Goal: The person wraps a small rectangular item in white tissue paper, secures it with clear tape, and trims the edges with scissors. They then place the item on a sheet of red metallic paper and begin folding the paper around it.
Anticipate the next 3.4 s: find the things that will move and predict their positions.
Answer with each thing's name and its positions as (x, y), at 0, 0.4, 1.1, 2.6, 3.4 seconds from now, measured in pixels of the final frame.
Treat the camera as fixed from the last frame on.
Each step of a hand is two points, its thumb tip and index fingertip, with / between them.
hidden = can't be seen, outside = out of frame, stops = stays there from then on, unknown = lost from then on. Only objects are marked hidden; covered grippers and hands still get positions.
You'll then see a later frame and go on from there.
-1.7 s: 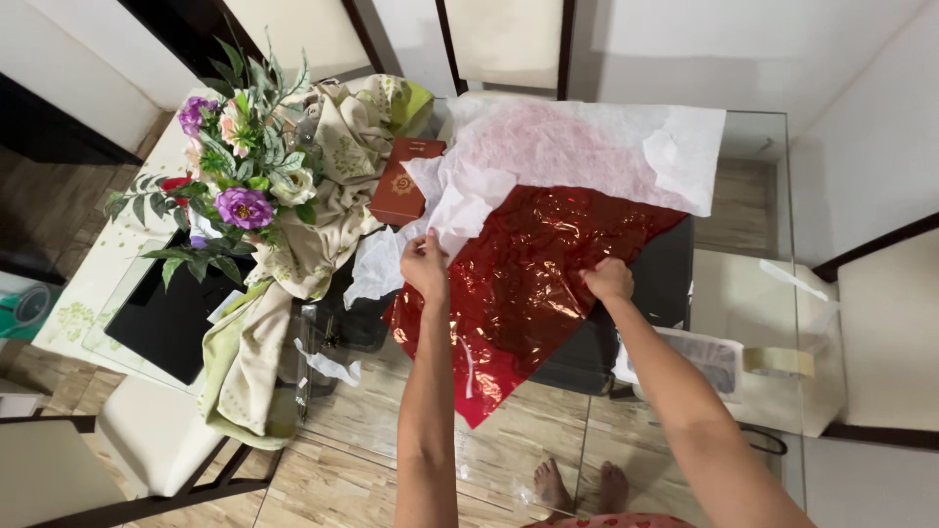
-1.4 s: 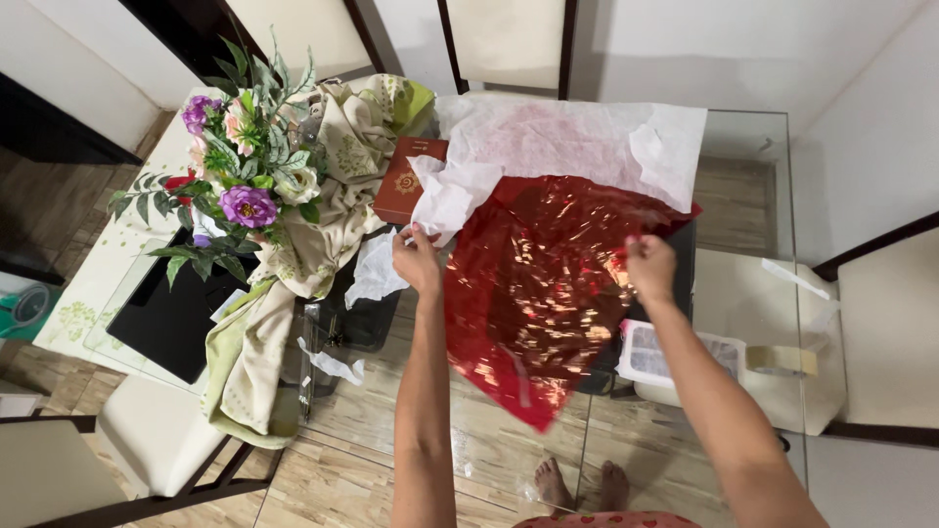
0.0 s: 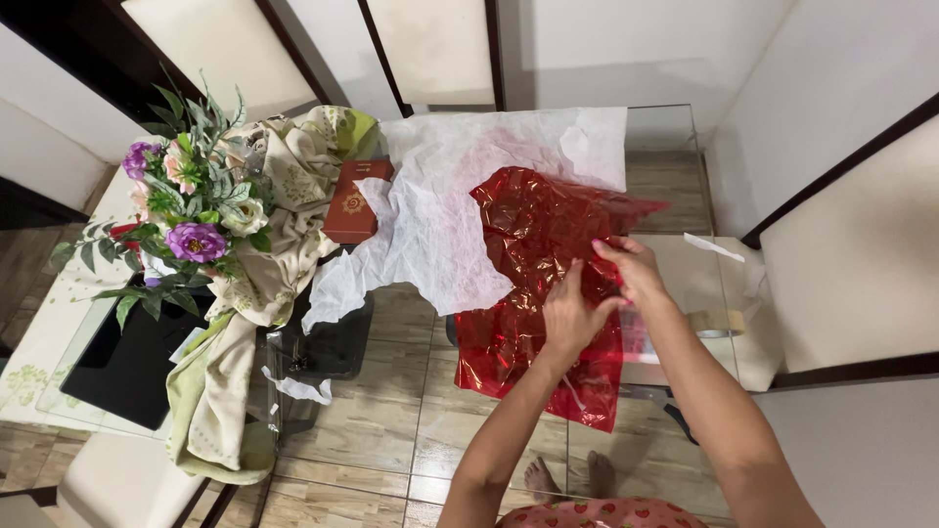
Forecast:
red metallic cellophane sheet: (546, 279) (548, 275) (482, 243) (500, 116) (390, 132)
left hand: (620, 304)/(576, 266) (544, 258)/(543, 252) (333, 143)/(331, 135) (172, 198)/(187, 187) (129, 104)/(167, 84)
right hand: (599, 244)/(602, 240) (611, 255)/(614, 243) (655, 189)/(655, 191) (877, 59)/(868, 52) (808, 121)/(811, 108)

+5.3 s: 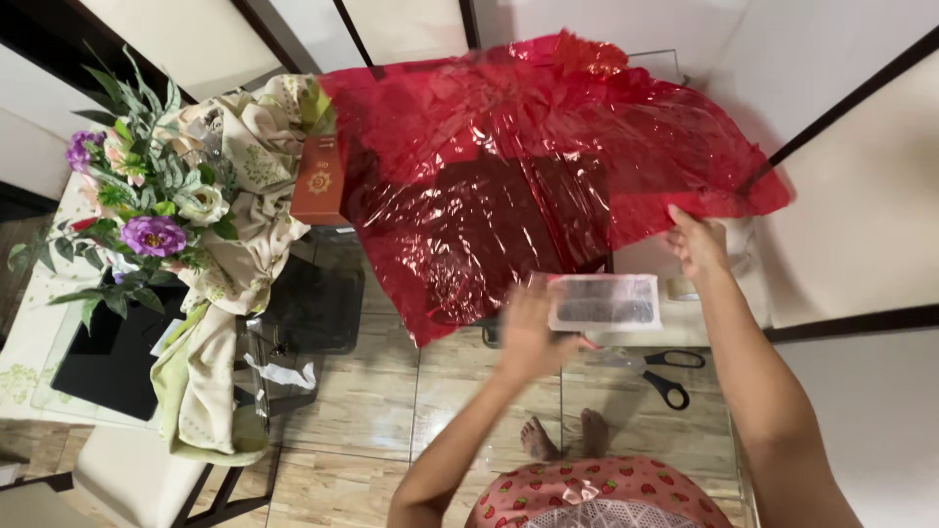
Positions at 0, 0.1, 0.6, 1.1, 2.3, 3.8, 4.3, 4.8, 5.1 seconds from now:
red metallic cellophane sheet: (528, 169) (536, 165) (537, 156) (530, 167) (541, 175) (561, 209) (561, 210) (554, 216) (557, 217)
small tissue-wrapped rectangular box: (603, 302) (603, 302) (603, 302) (603, 302) (665, 338) (512, 295) (494, 291) (487, 291) (486, 294)
left hand: (581, 344)/(555, 285) (617, 360)/(587, 292) (634, 289)/(596, 238) (580, 262)/(566, 230) (558, 269)/(561, 255) (458, 357)/(444, 358) (445, 352)/(448, 358) (436, 357)/(447, 364) (435, 357)/(447, 367)
right hand: (670, 212)/(672, 213) (673, 209)/(673, 209) (671, 184)/(672, 194) (680, 188)/(677, 192) (700, 388)/(705, 289) (532, 328)/(539, 263) (509, 322)/(524, 263) (502, 321)/(517, 263) (501, 324)/(515, 263)

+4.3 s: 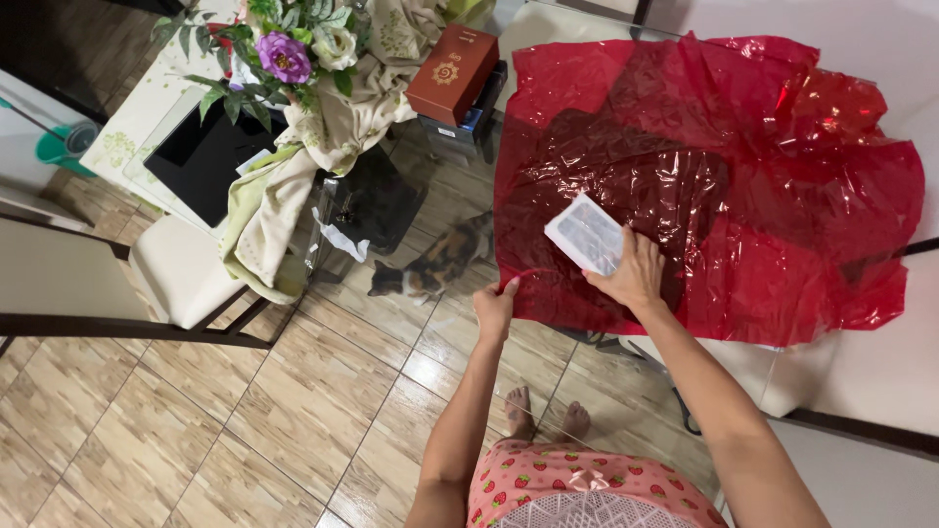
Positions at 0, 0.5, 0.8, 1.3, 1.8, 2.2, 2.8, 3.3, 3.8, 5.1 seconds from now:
red metallic cellophane sheet: (697, 188) (693, 189) (696, 191) (696, 184) (705, 188) (707, 193) (699, 209) (701, 204) (705, 199) (676, 217)
left hand: (514, 279)/(512, 286) (509, 279)/(514, 289) (509, 278)/(513, 293) (514, 272)/(519, 288) (527, 256)/(529, 278) (520, 254)/(525, 274) (516, 248)/(505, 266) (564, 200)/(550, 192) (586, 192)/(586, 185) (478, 264)/(471, 258)
right hand: (587, 276)/(629, 226) (578, 273)/(619, 224) (577, 275)/(617, 223) (625, 348)/(654, 319) (675, 307)/(664, 289) (684, 302)/(672, 290) (706, 321)/(704, 309) (669, 274)/(659, 265) (666, 301)/(671, 263) (737, 316)/(785, 314)

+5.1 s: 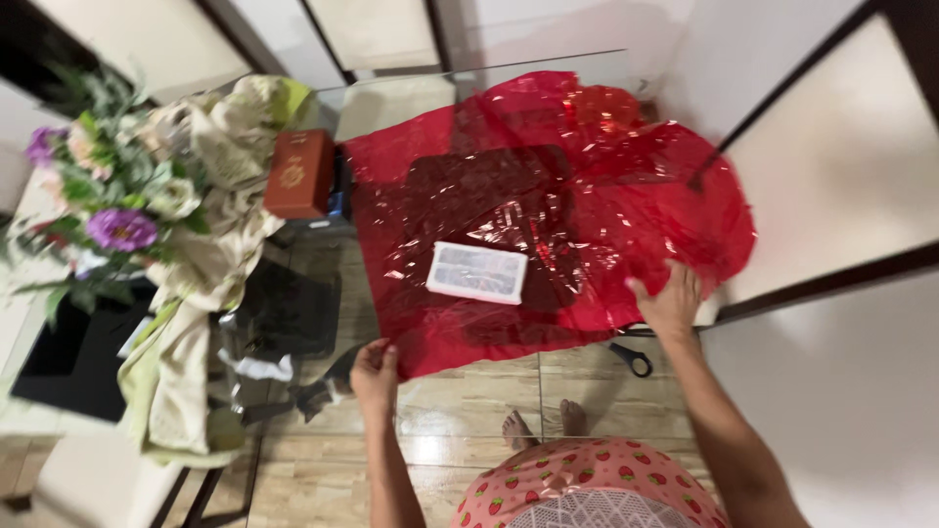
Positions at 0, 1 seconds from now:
small tissue-wrapped rectangular box: (477, 273) (449, 294)
left hand: (391, 344)/(384, 341) (400, 354)/(400, 360)
right hand: (626, 284)/(661, 264) (466, 322)/(467, 251)

